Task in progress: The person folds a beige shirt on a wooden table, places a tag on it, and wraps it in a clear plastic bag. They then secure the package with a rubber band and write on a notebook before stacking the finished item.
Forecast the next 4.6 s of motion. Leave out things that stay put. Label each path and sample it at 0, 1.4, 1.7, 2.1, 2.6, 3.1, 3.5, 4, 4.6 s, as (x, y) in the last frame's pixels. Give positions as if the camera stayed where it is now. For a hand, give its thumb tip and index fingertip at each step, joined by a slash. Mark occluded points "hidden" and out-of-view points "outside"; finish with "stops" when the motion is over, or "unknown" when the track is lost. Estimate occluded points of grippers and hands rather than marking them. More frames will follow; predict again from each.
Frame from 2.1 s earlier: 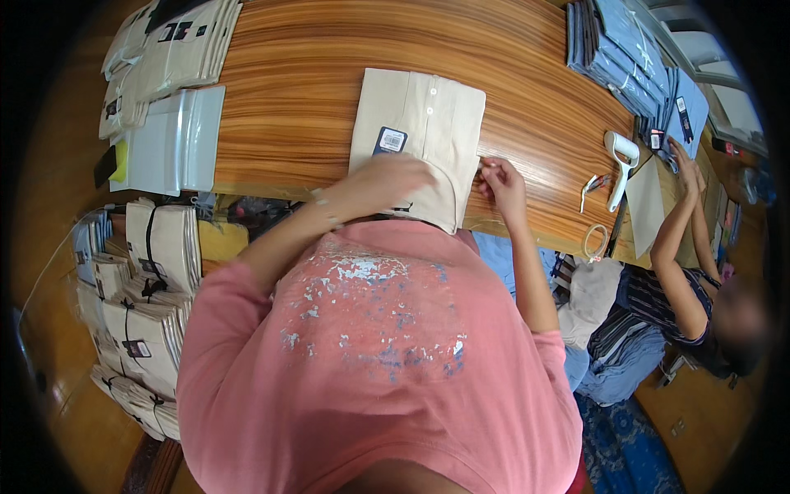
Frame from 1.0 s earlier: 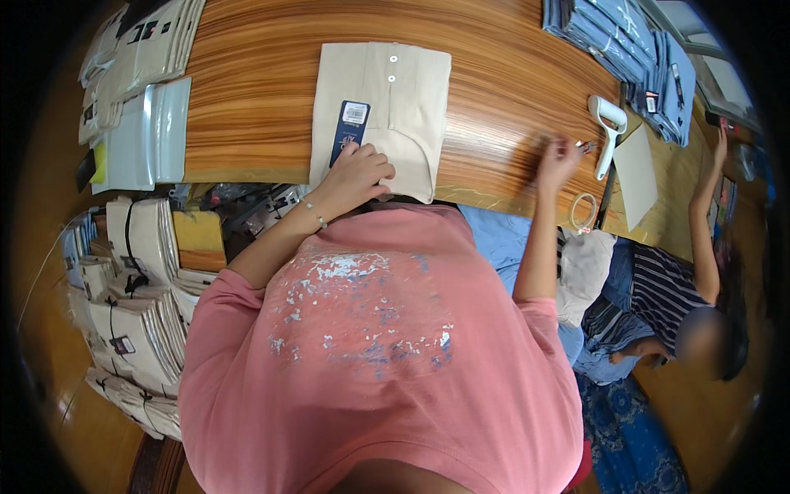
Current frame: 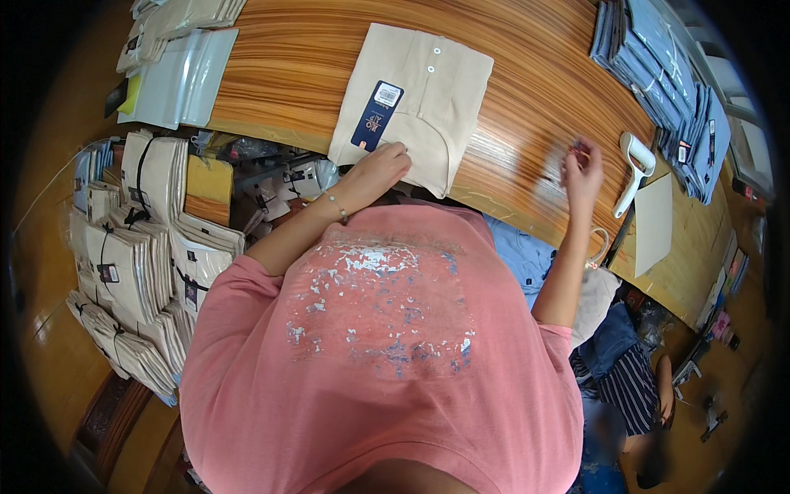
small thread snips: (573, 158) (407, 163) (530, 158) (563, 171) (574, 168) (445, 170) (388, 158) (388, 160) (573, 186)
left hand: (404, 171)/(404, 169) (397, 157)/(394, 161) (333, 187)/(332, 183) (362, 157)/(356, 147) (387, 168)/(383, 164) (379, 152)/(376, 154) (377, 150)/(374, 155) (377, 150)/(374, 157) (345, 131)/(340, 126)
right hand: (567, 154)/(577, 138) (419, 168)/(428, 155) (526, 152)/(534, 151) (471, 165)/(478, 163) (566, 168)/(583, 170) (446, 158)/(451, 150) (396, 166)/(405, 158) (396, 166)/(406, 160) (521, 151)/(523, 150)

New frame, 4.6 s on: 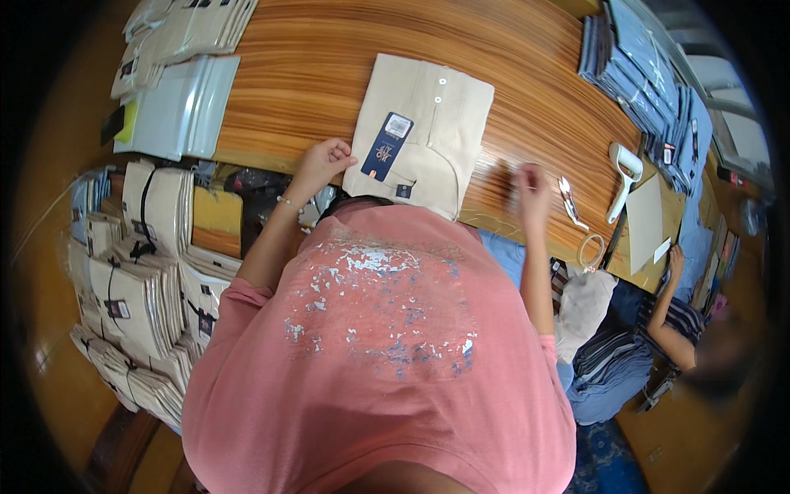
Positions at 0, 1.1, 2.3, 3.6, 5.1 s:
navy hang tag: (386, 146) (389, 147) (443, 151) (458, 144) (449, 149)
roll of masking tape: (591, 251) (591, 251) (591, 251) (605, 225) (462, 163)
left hand: (353, 162)/(348, 156) (389, 153)/(377, 121) (406, 187)/(406, 183) (431, 166)/(448, 130) (446, 148)/(464, 141)
right hand: (519, 170)/(521, 169) (446, 165)/(450, 153) (442, 165)/(442, 165) (582, 232)/(583, 233) (477, 157)/(473, 137)

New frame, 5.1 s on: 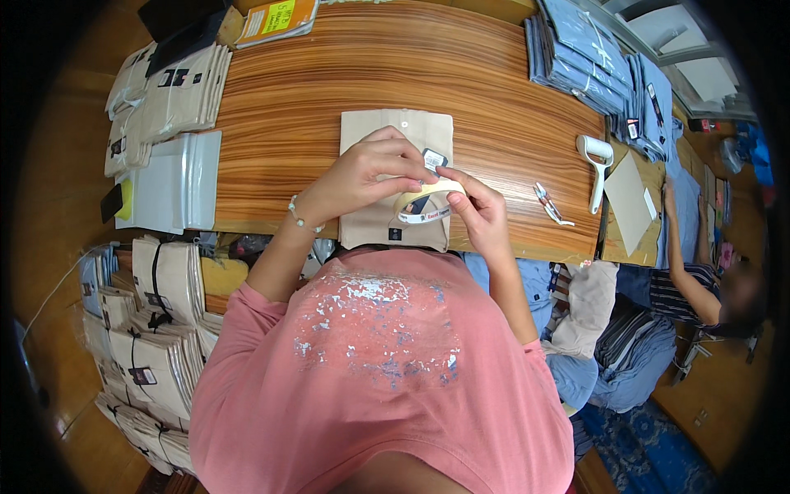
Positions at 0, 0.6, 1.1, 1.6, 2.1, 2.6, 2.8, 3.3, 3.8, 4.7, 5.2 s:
small thread snips: (548, 204) (548, 204) (548, 204) (548, 204) (538, 196) (445, 172) (445, 170) (488, 180) (550, 184) (554, 192) (554, 192)
roll of masking tape: (428, 201) (430, 206) (443, 194) (441, 186) (427, 186) (426, 190) (424, 191) (499, 148) (566, 160) stops
left hand: (416, 190)/(430, 179) (425, 191)/(427, 185) (433, 159)/(428, 155) (439, 182)/(439, 159) (428, 178)/(434, 155) (426, 178)/(435, 156) (427, 180)/(436, 156) (428, 140)/(422, 114) (335, 139)/(350, 149) (388, 161)/(382, 142) (425, 203)/(431, 178)
right hand: (446, 191)/(439, 173) (449, 186)/(435, 172) (461, 172)/(443, 178) (517, 180)/(523, 173) (533, 191)/(539, 186) (441, 179)/(448, 169) (439, 177)/(448, 164) (482, 164)/(486, 165) (532, 173)/(548, 166) (416, 150)/(417, 146) (394, 131)/(397, 127)

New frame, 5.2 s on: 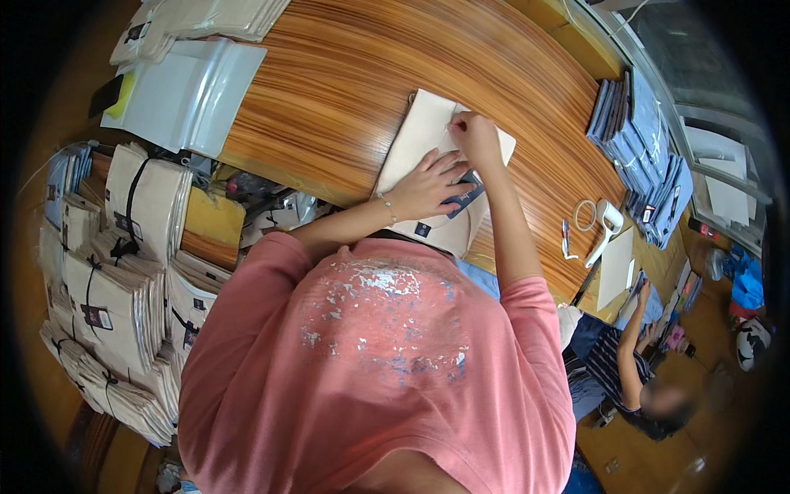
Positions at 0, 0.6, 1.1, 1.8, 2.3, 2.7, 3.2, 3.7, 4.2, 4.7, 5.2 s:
clear plastic bag: hidden hidden hidden hidden hidden (231, 86) (199, 102) (404, 63) (504, 56) (475, 41) (471, 48)
left hand: (457, 208)/(472, 187) (456, 207)/(470, 187) (451, 204)/(468, 183) (449, 202)/(472, 175) (194, 84)/(170, 87) (217, 89)/(215, 108) (186, 104)/(192, 120) (353, 45)/(401, 51) (443, 77)/(448, 75) (414, 80)/(411, 76) (416, 101)/(417, 89)
right hand: (453, 126)/(455, 123) (434, 119)/(438, 117) (541, 186)/(541, 193) (555, 296)/(544, 289) (509, 266)/(497, 266) (370, 198)/(369, 177) (212, 115)/(214, 64) (463, 67)/(461, 75) (523, 113)/(512, 125) (497, 116)/(491, 118) (498, 124)/(496, 126)

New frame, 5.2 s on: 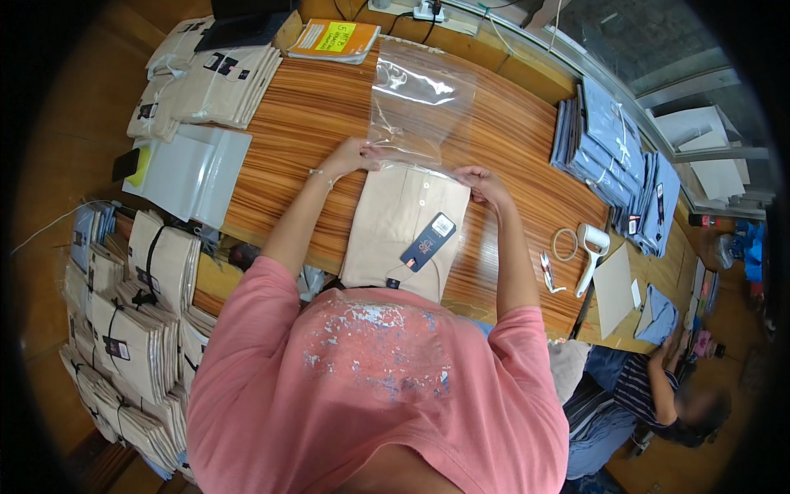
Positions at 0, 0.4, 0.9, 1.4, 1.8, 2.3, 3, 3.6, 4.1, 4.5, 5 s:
clear plastic bag: (422, 109) (414, 122) (424, 124) (427, 128) (436, 141) (425, 165) (410, 184) (410, 187) stops
left hand: (381, 168)/(383, 156) (381, 154)/(375, 152) (380, 171)/(383, 160) (378, 178)/(374, 171) (385, 180)/(383, 176) (369, 212)/(373, 204) (358, 230)/(364, 223) stops
right hand: (460, 176)/(460, 178) (461, 179)/(462, 179) (469, 187)/(464, 183) (467, 197)/(466, 193) (470, 216)/(468, 206) (458, 246)/(453, 226) (452, 237)/(449, 241) (454, 245)/(456, 240) (461, 248)/(460, 239) (458, 249)/(463, 237) (448, 234)/(455, 222)

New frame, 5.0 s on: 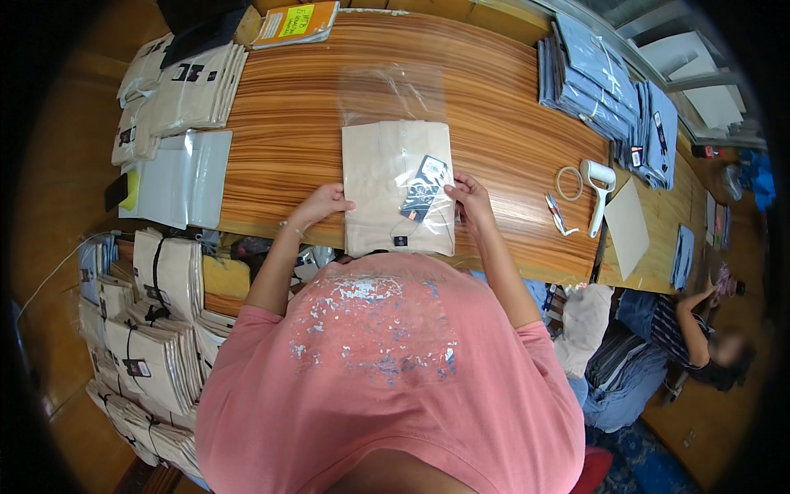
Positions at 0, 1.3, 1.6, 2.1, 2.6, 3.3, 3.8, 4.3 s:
folded beige shirt: (397, 188) (405, 185) (403, 191) (401, 132) (413, 115) (408, 114) (404, 111) (395, 105)
clear plastic bag: (395, 154) (407, 190) (404, 195) (401, 139) (411, 124) (409, 132) (404, 130) (399, 124)
left hand: (355, 206)/(359, 198) (355, 237)/(347, 245) (358, 255)/(353, 259) (378, 208)/(378, 192) (386, 160)/(383, 133) (400, 182)/(401, 173) (397, 210)/(392, 176) (403, 207)/(398, 175)
right hand: (445, 189)/(451, 176) (455, 245)/(455, 240) (445, 261)/(445, 254) (440, 194)/(444, 179) (425, 179)/(437, 143) (421, 181)/(418, 165) (402, 171)/(388, 150) (405, 151)/(383, 130)

